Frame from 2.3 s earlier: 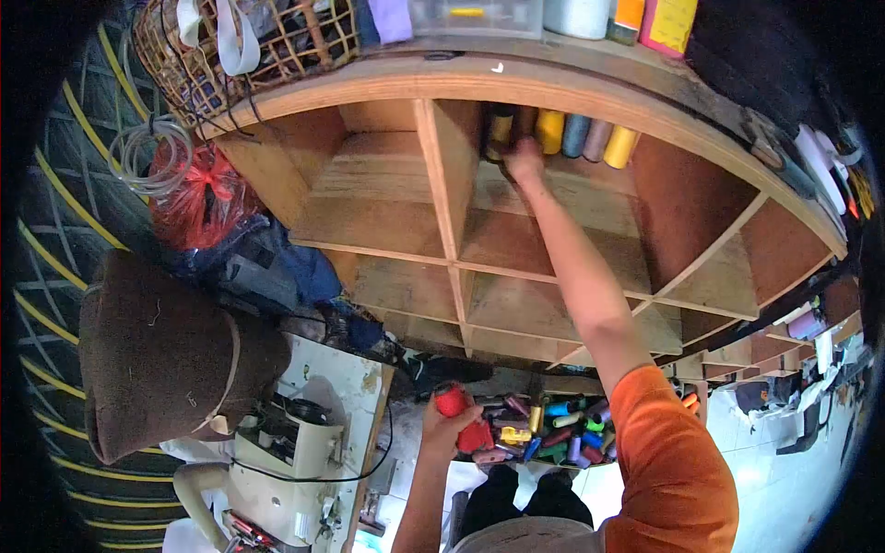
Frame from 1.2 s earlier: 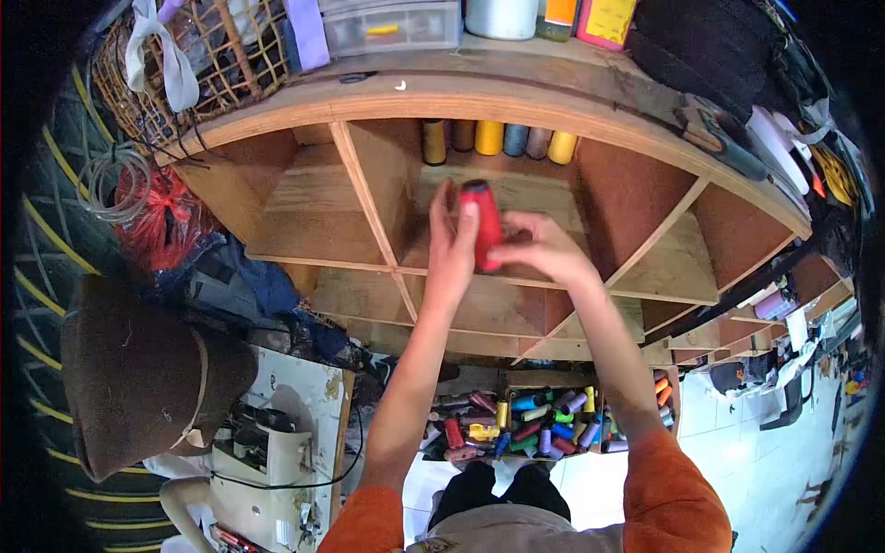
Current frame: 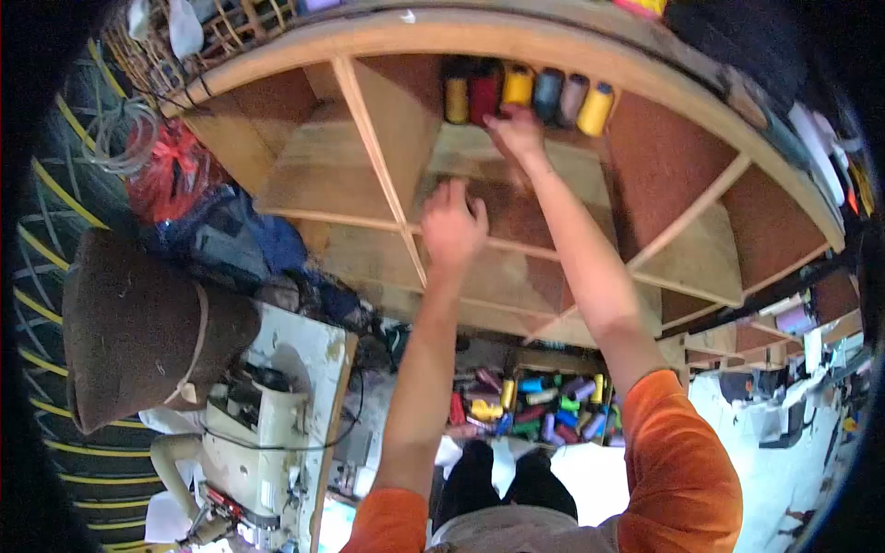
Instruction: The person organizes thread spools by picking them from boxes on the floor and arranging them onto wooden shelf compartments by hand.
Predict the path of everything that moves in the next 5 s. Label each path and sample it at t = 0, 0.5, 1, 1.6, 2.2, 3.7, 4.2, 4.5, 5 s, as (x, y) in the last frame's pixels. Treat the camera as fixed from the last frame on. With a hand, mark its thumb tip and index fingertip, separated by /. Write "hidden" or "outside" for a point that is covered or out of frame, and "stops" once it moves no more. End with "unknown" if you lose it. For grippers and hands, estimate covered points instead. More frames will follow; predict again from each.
lilac thread spool: (548, 427) (548, 427) (548, 427) (595, 400) (626, 380) (605, 464) (515, 127) (506, 105) (505, 104)
lilac thread spool: hidden (587, 390) (587, 390) (582, 387) (604, 380) (491, 421) (421, 422) (388, 428) (393, 411)
bright green thread spool: (568, 404) (568, 404) (568, 404) (568, 404) (571, 400) (497, 384) (428, 388) (394, 396) (400, 383)
dark blue thread spool: (566, 418) (566, 418) (566, 418) (571, 425) (535, 418) (497, 471) (447, 466) (420, 471) (422, 457)
left hand: (474, 201)/(461, 187) (530, 362)/(533, 355) (567, 420)/(566, 399) (573, 427)/(569, 413) (562, 405)/(560, 393) (492, 440)/(500, 396) (427, 440)/(435, 400) (398, 444)/(404, 405) (404, 427)/(405, 393)
right hand: (480, 120)/(493, 114) (595, 373)/(588, 373) (591, 418)/(604, 414) (585, 398)/(581, 385) (602, 386)/(609, 378) (560, 385)/(556, 364) (507, 106)/(522, 91) (498, 93)/(511, 74) (503, 97)/(521, 79)

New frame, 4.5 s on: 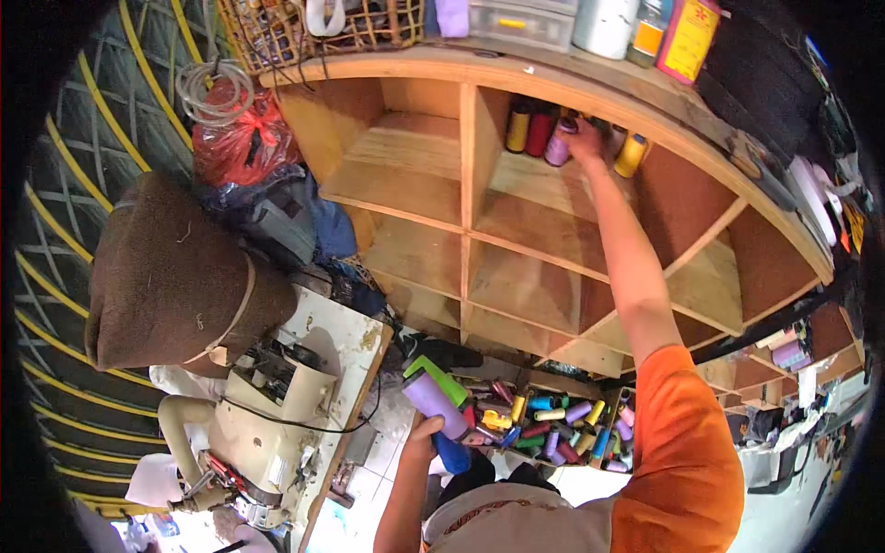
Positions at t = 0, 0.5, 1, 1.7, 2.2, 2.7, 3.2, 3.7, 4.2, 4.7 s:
lilac thread spool: (434, 404) (439, 391) (514, 320) (601, 172) (584, 142) stops
bright green thread spool: (438, 379) (443, 369) (486, 293) (493, 338) (459, 357) (477, 354) (513, 285) (614, 190) (601, 153) (604, 155)
dark blue thread spool: (451, 452) (453, 439) (496, 382) (494, 409) (464, 424) (477, 419) (500, 371) (513, 383) (464, 422) (505, 395)
left hand: (439, 421)/(442, 391) (444, 407)/(443, 381) (529, 340)/(505, 304) (509, 362)/(501, 340) (480, 383)/(471, 366) (493, 382)/(483, 361) (529, 323)/(512, 296) (533, 332)/(511, 293) (475, 376)/(454, 352) (511, 344)/(505, 330)
right hand: (553, 131)/(565, 116) (558, 135)/(573, 122) (522, 333)/(523, 314) (596, 166)/(606, 168) (581, 140)/(591, 107) (575, 156)/(585, 136) (541, 307)/(529, 280) (603, 205)/(616, 193) (587, 162)/(606, 158) (577, 234)/(576, 226)

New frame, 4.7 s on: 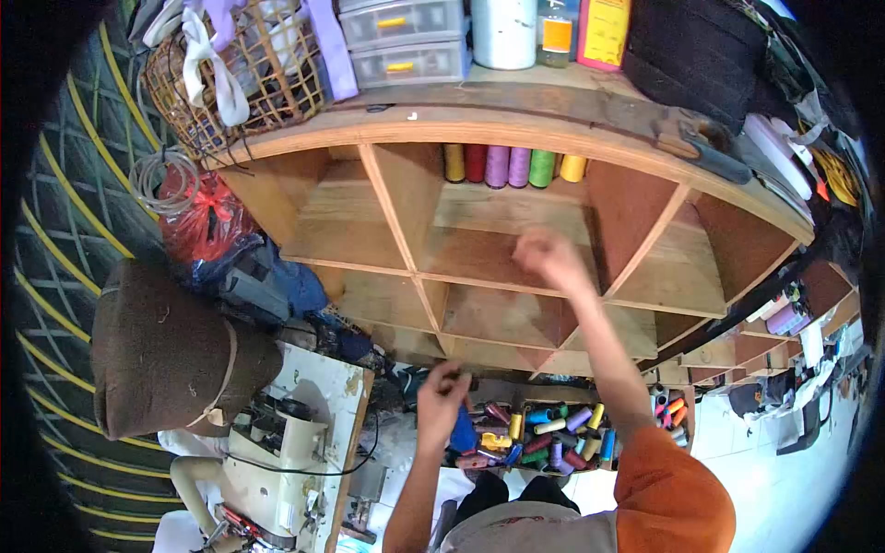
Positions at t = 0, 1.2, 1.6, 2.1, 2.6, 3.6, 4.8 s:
dark blue thread spool: (462, 429) (564, 168) stops
tan thread spool: (590, 447) (590, 447) (590, 447) (590, 447) (590, 447) (596, 439) (559, 332)
lilac thread spool: (556, 453) (556, 453) (556, 453) (556, 453) (556, 453) (556, 445) (467, 441)
left hand: (467, 378)/(462, 364) (439, 454)/(419, 434) (448, 455)/(441, 440) (500, 467)/(498, 459) (558, 451)/(546, 436) (561, 449)/(539, 434) (460, 441)/(462, 421)
right hand: (519, 257)/(519, 249) (550, 181)/(568, 178) (536, 230)/(534, 220) (597, 442)/(593, 445) (592, 459)/(601, 447) (593, 439)/(606, 432) (573, 371)/(555, 352)

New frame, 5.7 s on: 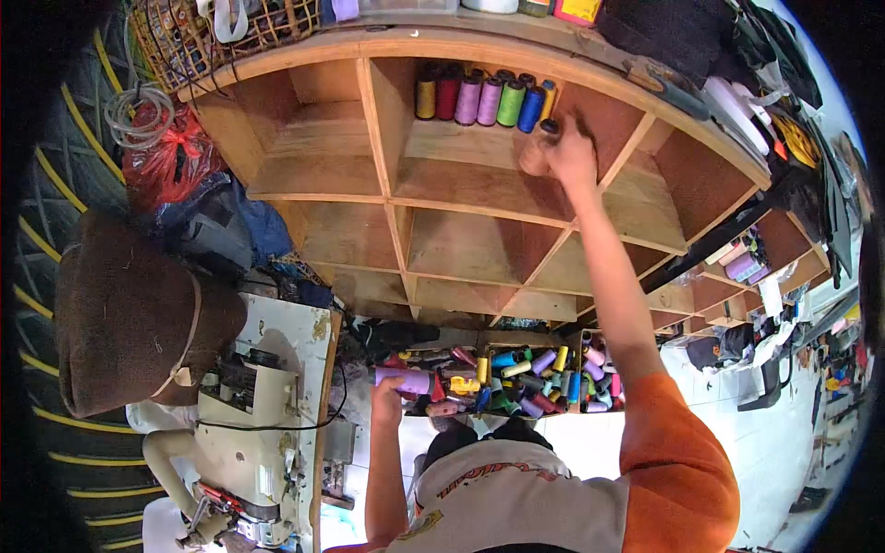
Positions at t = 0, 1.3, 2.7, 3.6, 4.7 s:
tan thread spool: (539, 148) (548, 124) (554, 116) stops
lilac thread spool: (404, 380) (412, 383) (510, 135) (530, 121) (532, 113)
left hand: (400, 379)/(400, 361) (409, 383)/(404, 365) (439, 345)/(426, 326) (425, 353)/(412, 336) (436, 343)/(423, 328)
right hand: (541, 141)/(563, 116) (553, 97)/(556, 90) (517, 135)/(526, 132) (518, 139)/(535, 136) (519, 131)/(538, 137)

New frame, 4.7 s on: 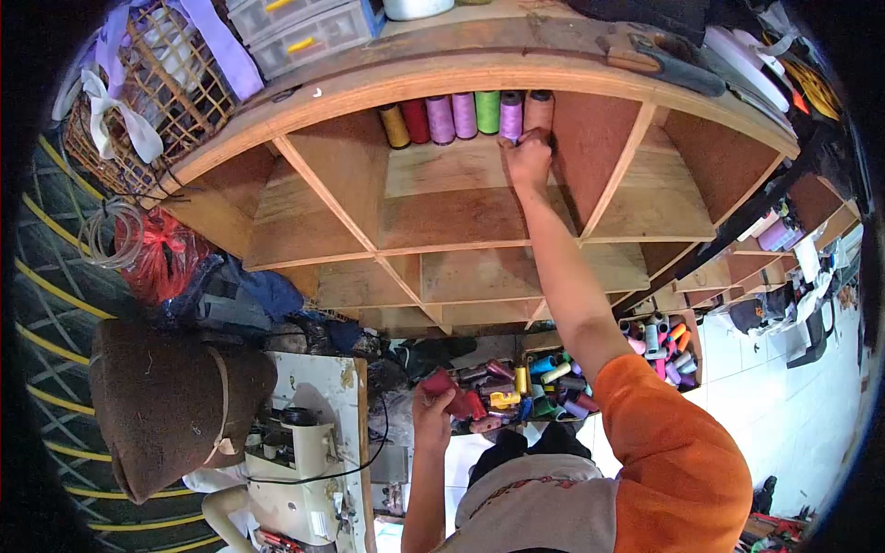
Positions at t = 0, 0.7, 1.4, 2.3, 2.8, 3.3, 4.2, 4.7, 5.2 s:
maroon thread spool: (445, 391) (468, 299) (487, 125) hidden hidden hidden hidden hidden (482, 136)
medium blue thread spool: hidden hidden hidden hidden (618, 377) (614, 381) (607, 389) (624, 381) (591, 412)
light grey thread spool: hidden hidden hidden hidden (610, 374) (607, 369) (613, 371) (615, 352) (504, 403)
cream thread spool: (555, 373) (555, 373) (555, 373) (555, 373) (555, 373) (555, 373) (557, 374) (570, 359) (470, 401)
turquoise thread spool: (542, 365) (542, 365) (542, 365) (542, 365) (542, 365) (549, 361) (578, 380) (562, 389) (532, 405)
left hand: (452, 392)/(438, 376) (473, 309)/(441, 276) (483, 391)/(444, 367) (545, 393)/(541, 384) (554, 394)/(551, 376) (555, 376)/(553, 351) (569, 378)/(569, 361) (594, 375)/(581, 354) (491, 425)/(503, 378)
right hand: (503, 139)/(526, 141) (516, 286)/(501, 277) (476, 104)/(483, 81) (599, 357)/(599, 353) (612, 387)/(624, 378) (599, 374)/(617, 365) (608, 378)/(614, 366) (616, 380)/(615, 337) (595, 387)/(570, 343)

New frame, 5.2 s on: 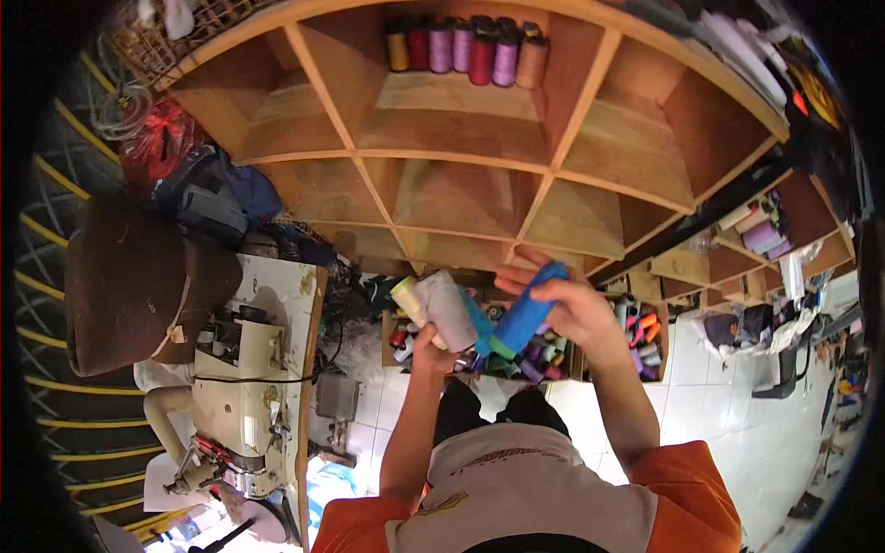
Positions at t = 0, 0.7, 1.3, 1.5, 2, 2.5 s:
medium blue thread spool: (528, 310) (436, 49) (443, 53) (410, 58) (369, 54) (369, 54)
light grey thread spool: (447, 310) (352, 320) (338, 309) (342, 289) (369, 225) (423, 53)
cream thread spool: (415, 308) (334, 325) (316, 315) (324, 303) (361, 268) (342, 293)
turquoise thread spool: (477, 324) (387, 328) (375, 315) (385, 302) (398, 269) (376, 288)
left hand: (428, 327)/(451, 290) (337, 336)/(362, 302) (325, 329)/(347, 286) (330, 310)/(350, 271) (371, 268)/(365, 249) (356, 289)/(347, 265)
right hand: (538, 292)/(520, 251) (441, 53)/(445, 27) (454, 52)/(461, 24) (424, 46)/(433, 13) (382, 254)/(399, 225) (422, 49)/(430, 23)

